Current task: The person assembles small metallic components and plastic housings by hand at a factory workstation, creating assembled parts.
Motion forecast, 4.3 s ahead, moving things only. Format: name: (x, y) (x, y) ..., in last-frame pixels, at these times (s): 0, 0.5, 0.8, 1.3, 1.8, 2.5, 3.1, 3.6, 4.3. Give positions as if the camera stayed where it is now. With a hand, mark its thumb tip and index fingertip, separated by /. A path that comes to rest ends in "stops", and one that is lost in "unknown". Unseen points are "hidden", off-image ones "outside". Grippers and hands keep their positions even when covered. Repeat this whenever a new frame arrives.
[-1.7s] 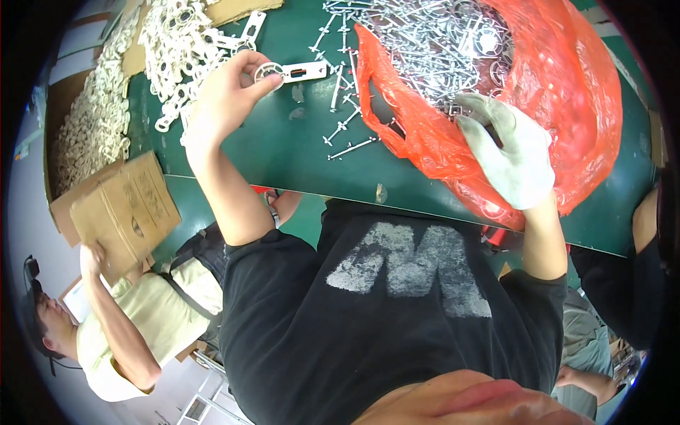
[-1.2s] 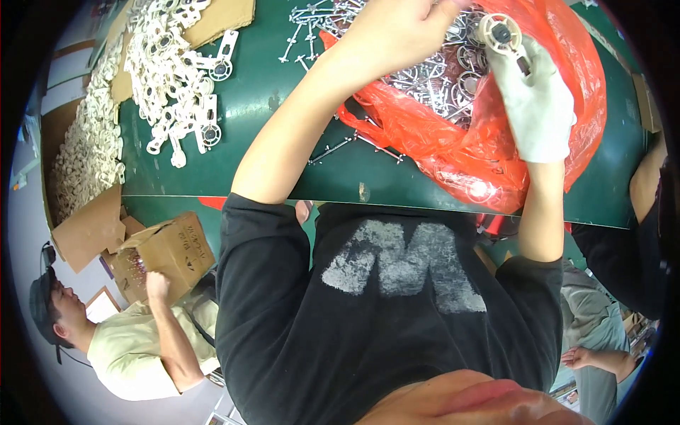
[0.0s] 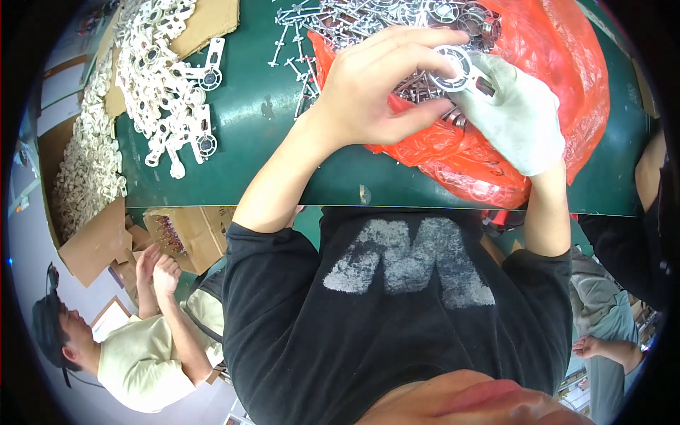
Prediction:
white plastic housing: (465, 74) (461, 90) (461, 90) (480, 115) (459, 107) hidden hidden hidden hidden
white plastic housing: (212, 66) (212, 66) (212, 66) (212, 66) (212, 66) (285, 50) (375, 47) (490, 41) (465, 80)
round chrome cap: (449, 67) (443, 80) (442, 80) (449, 99) (455, 118) hidden hidden hidden hidden
left hand: (440, 92)/(451, 69) (442, 104)/(462, 58) (438, 105)/(463, 55) (451, 126)/(498, 79) (458, 124)/(474, 90) (230, 19)/(217, 15) (334, 46)/(342, 26) (408, 20)/(400, 6) (402, 65)/(456, 55)
right hand: (457, 86)/(461, 56) (450, 102)/(452, 69) (446, 96)/(453, 68) (447, 127)/(441, 100) (437, 124)/(446, 100) (460, 87)/(456, 63) (442, 82)/(439, 35) (470, 50)/(488, 23) (447, 86)/(451, 60)

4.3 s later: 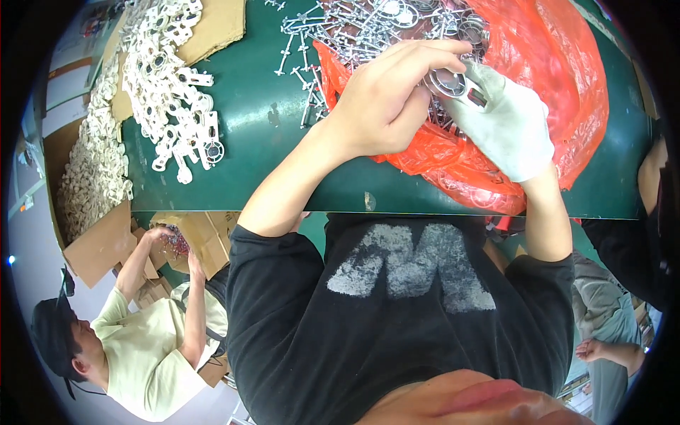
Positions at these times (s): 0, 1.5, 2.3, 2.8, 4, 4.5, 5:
white plastic housing: (465, 88) (460, 108) hidden hidden hidden hidden hidden
white plastic housing: hidden hidden hidden (277, 50) (479, 54) (470, 53) (459, 67)
round chrome cap: (446, 80) (454, 117) hidden hidden hidden hidden hidden
left hand: (404, 75)/(456, 64) (473, 145)/(491, 94) (237, 26)/(206, 22) (242, 79)/(228, 49) (400, 20)/outside outside (387, 54)/(374, 47)
right hand: (448, 95)/(451, 69) (445, 131)/(436, 111) (456, 100)/(452, 70) (459, 93)/(453, 68) (461, 69)/(473, 43) (455, 74)/(472, 45) (448, 82)/(462, 58)

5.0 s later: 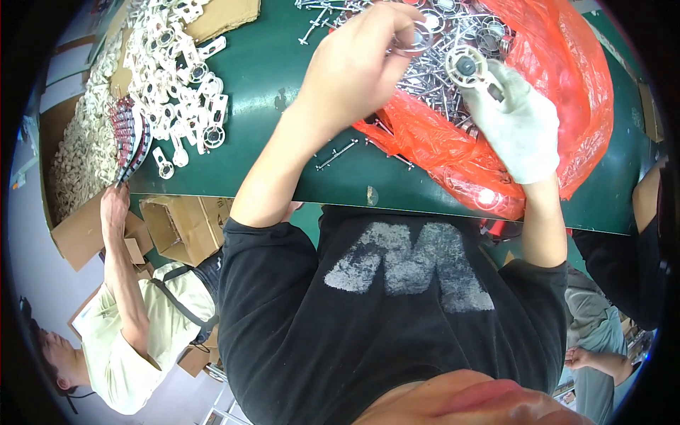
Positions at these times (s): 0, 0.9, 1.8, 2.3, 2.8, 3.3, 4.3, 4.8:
white plastic housing: (475, 72) (473, 99) (468, 108) hidden hidden hidden hidden hidden
round chrome cap: (412, 37) (454, 83) (466, 116) hidden hidden hidden hidden hidden
left hand: (415, 49)/(404, 40) (454, 109)/(463, 58) (476, 133)/(490, 96) outside (234, 79)/(214, 72) (240, 194)/(233, 188) (388, 200)/(389, 198) (349, 175)/(355, 173)
right hand: (466, 85)/(480, 64) (463, 111)/(467, 75) (450, 134)/(448, 103) (479, 88)/(480, 58) (483, 88)/(476, 68) (504, 48)/(495, 36) (542, 43)/(535, 24) (599, 195)/(600, 184)

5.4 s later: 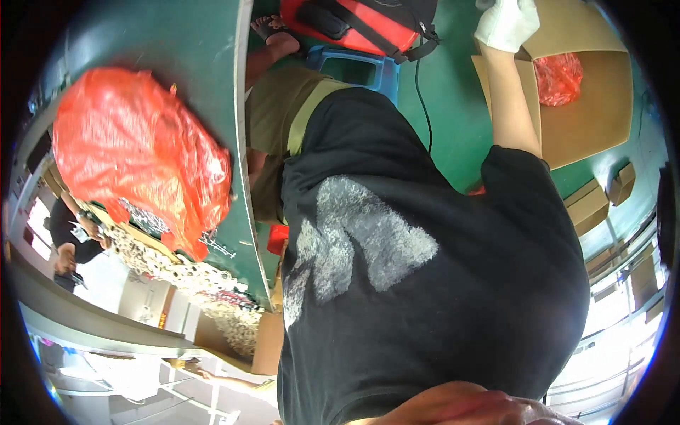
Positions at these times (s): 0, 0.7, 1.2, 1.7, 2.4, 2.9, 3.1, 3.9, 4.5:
left hand: (304, 142)/(309, 135) (292, 171)/(294, 159) (296, 171)/(298, 156) (287, 166)/(286, 149) (264, 241)/(263, 242) (233, 223)/(231, 223) (220, 218)/(219, 218) (246, 233)/(239, 235) (147, 192)/(136, 197)
right hand: outside (389, 117)/(384, 121) (347, 143)/(340, 141) (389, 123)/(378, 121) (387, 94)/(407, 90) (211, 262)/(216, 232) (178, 258)/(175, 250) (189, 262)/(182, 255) (107, 193)/(95, 174)

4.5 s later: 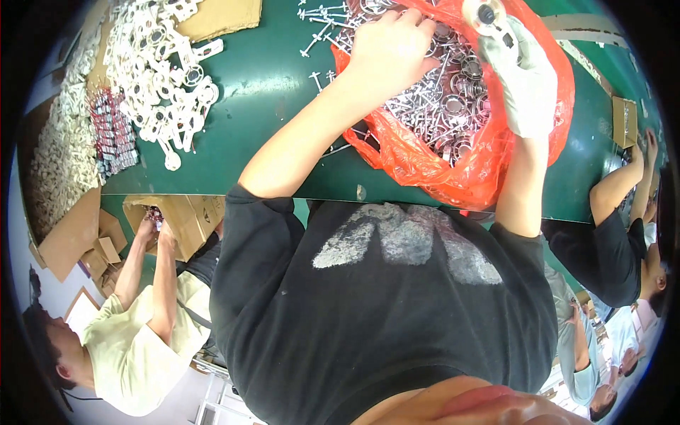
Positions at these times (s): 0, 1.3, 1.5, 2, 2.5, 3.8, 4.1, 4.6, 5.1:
white plastic housing: (492, 22) (475, 47) (462, 65) (445, 84) (441, 88) (436, 85) (434, 84) (449, 98) (439, 97)
round chrome cap: hidden (425, 50) (446, 40) (427, 74) (422, 79) (415, 73) (415, 73) (426, 97) (428, 102)
left hand: (432, 57)/(424, 30) (418, 59)/(428, 44) (427, 49)/(448, 28) (436, 96)/(452, 59) (434, 111)/(433, 57) (425, 100)/(438, 57) (434, 104)/(440, 66) (423, 110)/(445, 72) (443, 108)/(460, 86)
right hand: (484, 43)/(489, 21) (477, 68)/(483, 48) (460, 76)/(466, 60) (442, 95)/(442, 68) (433, 105)/(433, 74) (433, 104)/(434, 72) (429, 100)/(433, 69) (447, 110)/(430, 84) (422, 109)/(418, 91)

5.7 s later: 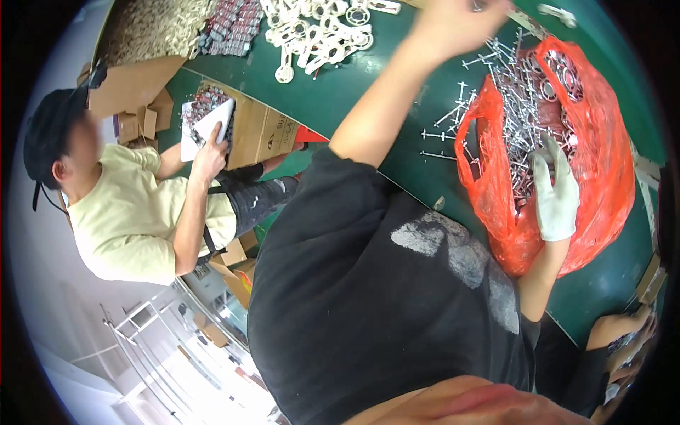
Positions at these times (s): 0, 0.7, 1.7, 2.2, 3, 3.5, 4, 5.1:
white plastic housing: hidden hidden (591, 158) (593, 156) (552, 167) (556, 176) (553, 167) hidden
round chrome cap: hidden hidden hidden (552, 91) (546, 150) (546, 163) (547, 168) hidden
bunch of white plastic housings: (331, 23) (384, 56) (449, 71) stops
left hand: (506, 5)/outside (397, 42)/(368, 20) (551, 108)/(556, 106) (548, 94)/(559, 74) (539, 165)/(569, 148) (531, 173)/(567, 158) (555, 184)/(568, 168) (448, 51)/(455, 38)
right hand: (538, 157)/(546, 133) (532, 158)/(535, 137) (596, 161)/(583, 141) (588, 162)/(581, 149) (541, 173)/(543, 150) (550, 183)/(539, 164) (534, 169)/(539, 155) (528, 165)/(545, 139)

